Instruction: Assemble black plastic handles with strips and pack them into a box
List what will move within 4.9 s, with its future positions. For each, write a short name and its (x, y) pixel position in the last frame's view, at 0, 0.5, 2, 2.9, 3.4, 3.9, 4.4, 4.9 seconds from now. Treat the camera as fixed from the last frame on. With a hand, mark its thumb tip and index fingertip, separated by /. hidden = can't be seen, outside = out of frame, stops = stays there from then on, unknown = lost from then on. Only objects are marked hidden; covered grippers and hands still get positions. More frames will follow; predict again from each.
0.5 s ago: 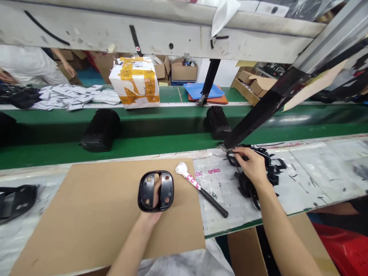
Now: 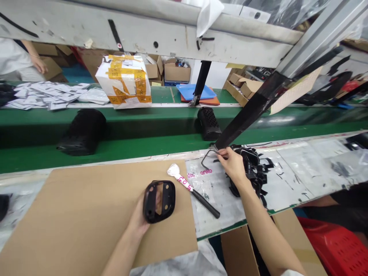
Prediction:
black plastic handle base: (159, 201) (156, 200) (174, 205) (185, 192) (181, 193) (164, 186) (163, 175) (163, 175)
black U-shaped strip: (208, 158) (175, 210) (161, 209) (170, 192) (165, 193) (156, 176) (157, 170) (158, 170)
hammer with white-wrapped head: (192, 190) (192, 190) (192, 190) (192, 190) (192, 190) (192, 190) (187, 183) (174, 191)
left hand: (157, 186)/(158, 188) (158, 184)/(159, 186) (160, 188)/(165, 201) (165, 197)/(172, 205) (162, 200)/(166, 209) (159, 182)/(162, 180) (155, 172)/(155, 162) (155, 173)/(156, 171)
right hand: (217, 152)/(220, 155) (182, 184)/(175, 183) (176, 220)/(173, 181) (187, 198)/(186, 168) (184, 198)/(180, 167) (159, 207)/(162, 176) (188, 186)/(185, 185) (177, 194)/(170, 183)

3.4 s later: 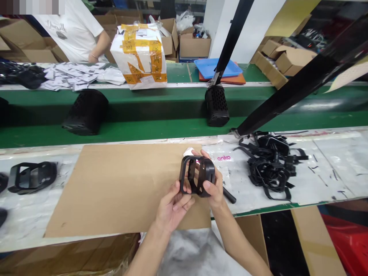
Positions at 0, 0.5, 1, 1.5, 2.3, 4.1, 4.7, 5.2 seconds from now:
black plastic handle base: (202, 176) (183, 168) (180, 158) (182, 158) (183, 156) (189, 166) (187, 158) (188, 158)
black U-shaped strip: (184, 175) (173, 158) (173, 153) (174, 153) (176, 152) (179, 165) (179, 153) (181, 153)
hammer with white-wrapped head: (225, 192) (225, 192) (205, 168) (192, 174) (191, 172) (201, 179) (207, 178) (197, 174)
left hand: (181, 181)/(184, 189) (175, 164)/(178, 162) (171, 154)/(171, 145) (171, 155)/(172, 154) (171, 154)/(174, 148) (176, 171)/(175, 160) (176, 154)/(178, 146) (175, 155)/(180, 145)
right hand: (204, 182)/(199, 151) (178, 187)/(180, 158) (205, 171)/(201, 169) (194, 177)/(186, 166) (194, 176)/(188, 166) (189, 169)/(196, 174) (207, 182)/(203, 175) (199, 176)/(195, 168)

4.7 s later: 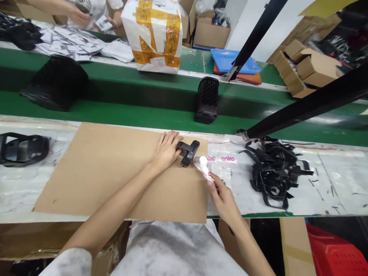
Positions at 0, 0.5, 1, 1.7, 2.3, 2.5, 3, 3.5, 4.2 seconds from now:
black plastic handle base: (190, 153) (191, 153) (193, 154) (195, 154) (193, 153) (192, 153) (164, 145) (171, 167) (184, 213)
black U-shaped strip: (183, 146) (185, 147) (188, 147) (189, 147) (188, 146) (186, 146) (138, 136) (144, 158) (155, 200)
hammer with white-wrapped head: (209, 177) (200, 171) (204, 169) (203, 172) (203, 170) (202, 171) (214, 178) (217, 183) (224, 195)
left hand: (179, 148)/(183, 139) (179, 148)/(185, 139) (180, 149)/(185, 140) (181, 149)/(184, 141) (180, 149)/(184, 141) (180, 149)/(184, 141) (168, 132)/(177, 135) unknown
right hand: (209, 181)/(205, 173) (201, 174)/(197, 164) (202, 172)/(199, 165) (202, 173)/(202, 165) (202, 172)/(201, 164) (202, 173)/(200, 164) (210, 179)/(209, 168) (209, 198)/(206, 165) (187, 186)/(181, 173)

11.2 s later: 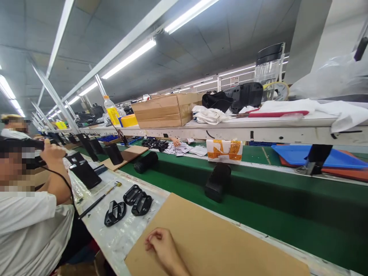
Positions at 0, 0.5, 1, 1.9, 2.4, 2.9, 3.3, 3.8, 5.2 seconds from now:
black slotted base with protruding strip: hidden (175, 203) (177, 208) (176, 211) stops
black slotted plastic base: hidden (185, 239) (187, 234) (198, 230) stops
right hand: (146, 232)/(146, 241) (200, 223)/(195, 213) (189, 233)/(189, 226) outside/(124, 273) outside/(110, 258) (119, 272)/(109, 257) stops

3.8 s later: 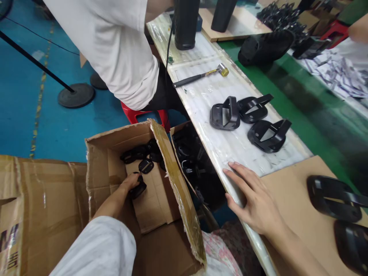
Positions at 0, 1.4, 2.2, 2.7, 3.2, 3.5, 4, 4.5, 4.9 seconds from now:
bunch of black plastic bases: (138, 186) (141, 172) (178, 196) (276, 258) outside outside outside outside (352, 270)
left hand: (143, 179)/(141, 177) (146, 168)/(143, 164) unknown
right hand: (228, 190)/(224, 170) (228, 191)/(225, 171) (227, 197)/(225, 172) outside outside outside outside outside outside

